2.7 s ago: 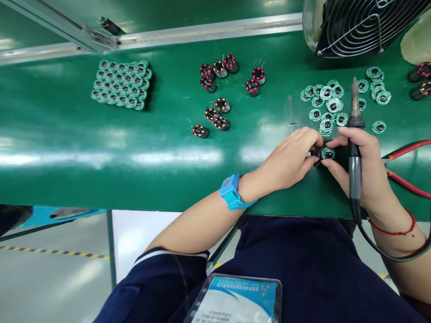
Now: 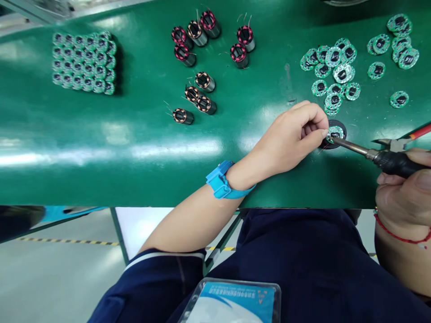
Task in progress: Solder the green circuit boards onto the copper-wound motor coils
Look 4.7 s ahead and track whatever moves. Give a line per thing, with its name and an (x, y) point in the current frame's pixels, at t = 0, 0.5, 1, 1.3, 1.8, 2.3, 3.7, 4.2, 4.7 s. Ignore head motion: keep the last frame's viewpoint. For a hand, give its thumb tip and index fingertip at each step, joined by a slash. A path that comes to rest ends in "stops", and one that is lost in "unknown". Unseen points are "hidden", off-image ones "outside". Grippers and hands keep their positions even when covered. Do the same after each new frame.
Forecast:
soldering iron: hidden hidden hidden (360, 138) (366, 140) (359, 132) (405, 152) (399, 151) (410, 121)
left hand: (320, 131)/(322, 139) (318, 131)/(320, 138) (318, 130)/(320, 137) (315, 132)/(318, 140) (314, 151)/(313, 154) (324, 134)/(324, 140) (316, 132)/(320, 141) stops

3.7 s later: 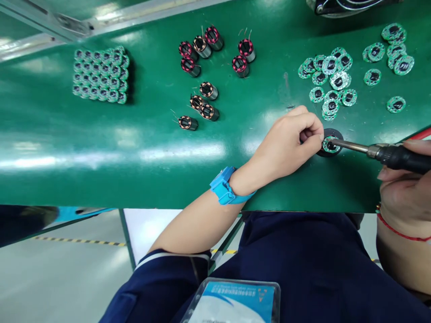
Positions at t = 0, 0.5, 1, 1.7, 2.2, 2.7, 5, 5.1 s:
soldering iron: (399, 158) (392, 156) (401, 128) (353, 147) (356, 164) (368, 159) hidden (413, 145)
left hand: (314, 137)/(318, 146) (314, 137)/(317, 146) (312, 137)/(316, 146) (313, 148)/(318, 152) (322, 145)/(322, 149) (318, 145)/(321, 149) (310, 142)/(314, 147) (311, 142)/(315, 147)
right hand: outside/(409, 139) outside/(398, 144) (380, 152)/(416, 104) (327, 156)/(328, 121) (331, 163)/(329, 138) (343, 157)/(341, 131) unknown

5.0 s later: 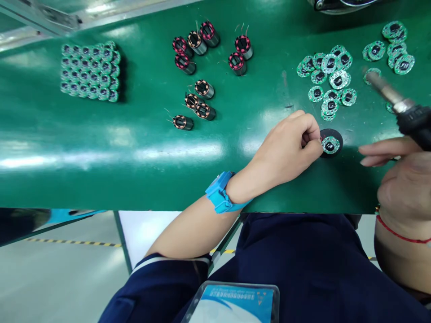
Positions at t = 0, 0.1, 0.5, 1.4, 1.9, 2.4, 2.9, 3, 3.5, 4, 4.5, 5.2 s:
soldering iron: hidden (415, 147) (363, 142) (392, 156) (372, 160) (372, 151) (378, 150) (373, 152) (391, 158) (416, 155) (378, 152) (400, 153)
round green circuit board: (330, 144) (330, 145) (329, 145) (356, 146) (339, 152) (291, 106) (274, 93) stops
copper-wound motor coil: (327, 147) (327, 147) (325, 147) (334, 134) (332, 155) (290, 111) (275, 99) stops
copper-wound motor coil: (237, 63) (237, 63) (237, 63) (237, 63) (237, 63) (237, 63) (245, 64) (249, 68) (343, 157) (365, 147) (341, 153) (356, 149)
left hand: (309, 143)/(313, 148) (311, 143)/(314, 148) (310, 144)/(314, 150) (343, 143)/(345, 132) (338, 141)/(347, 136) (297, 108)/(293, 102) (247, 75)/(243, 60) (253, 79)/(251, 62) (331, 167)/(343, 159) (316, 137)/(306, 137) (325, 133)/(307, 146) (318, 120)/(308, 129)

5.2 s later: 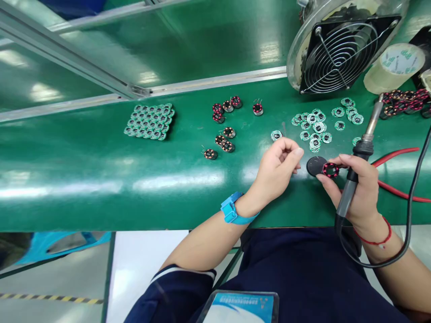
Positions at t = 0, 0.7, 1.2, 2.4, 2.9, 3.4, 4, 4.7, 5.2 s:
soldering iron: (355, 170) (401, 177) (402, 176) (373, 192) (369, 194) (372, 195) (391, 185) (336, 178) (336, 170)
copper-wound motor coil: (331, 170) (304, 181) (308, 190) hidden hidden (306, 181) (311, 177) (316, 173) (320, 166)
red-handled wire cutters: (378, 173) (372, 174) (376, 174) (349, 187) (348, 187) (349, 188) (365, 175) (380, 170) (380, 170)
left hand: (304, 152)/(299, 157) (314, 167)/(316, 180) (324, 178)/(325, 189) (328, 181)/(327, 194) (328, 183)/(328, 192) (327, 184)/(327, 189) (319, 181)/(331, 178) (321, 181)/(323, 157) (288, 138)/(291, 130)
right hand: (318, 180)/(338, 158) (370, 183)/(385, 154) (362, 184)/(381, 157) (348, 194)/(350, 176) (348, 194)/(349, 177) (348, 196)/(350, 177) (366, 185)/(372, 165) (313, 184)/(318, 165) (325, 175)/(316, 161)

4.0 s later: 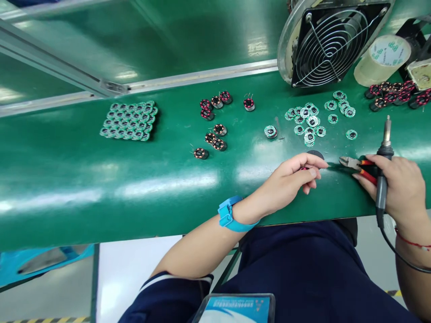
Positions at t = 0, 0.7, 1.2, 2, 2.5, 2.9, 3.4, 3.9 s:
soldering iron: (383, 175) (332, 171) (332, 163) (357, 155) (354, 163) (373, 149) (333, 164) (332, 163)
copper-wound motor coil: (307, 171) (312, 167) (316, 160) (320, 159) (318, 159) (316, 159) (306, 167) (308, 163)
round green circuit board: hidden hidden hidden (313, 143) (328, 157) (344, 147) (311, 167) (313, 161)
left hand: (316, 175)/(327, 171) (318, 175)/(318, 150) (283, 132)/(286, 124) (316, 138)/(317, 138) (330, 161)/(328, 143) (315, 167)/(322, 149) (304, 169)/(309, 160) (304, 163)/(307, 162)
right hand: (360, 177)/(365, 157) (310, 178)/(314, 159) (321, 169)/(311, 155) (335, 163)/(337, 141) (327, 171)/(333, 148) (339, 158)/(357, 129) (316, 176)/(314, 152) (316, 170)/(310, 151)

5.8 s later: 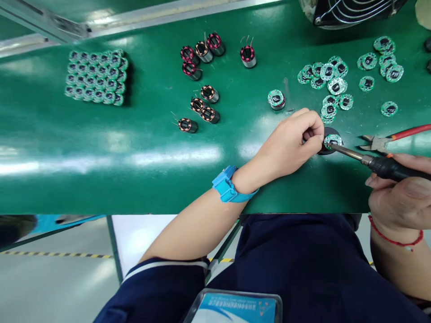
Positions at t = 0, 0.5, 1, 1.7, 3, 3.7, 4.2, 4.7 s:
soldering iron: (391, 169) (389, 167) (405, 144) (359, 150) (393, 149) (367, 147) (352, 147) (360, 145)
left hand: (314, 138)/(317, 145) (313, 138)/(315, 145) (313, 138)/(316, 145) (313, 148)/(324, 146) (313, 139)/(317, 146) (312, 138)/(315, 145) (313, 139)/(317, 143) (315, 149)/(318, 152)
right hand: (398, 180)/(395, 155) (379, 182)/(383, 156) (390, 167)/(430, 128) (336, 152)/(341, 118) (367, 160)/(402, 124) unknown

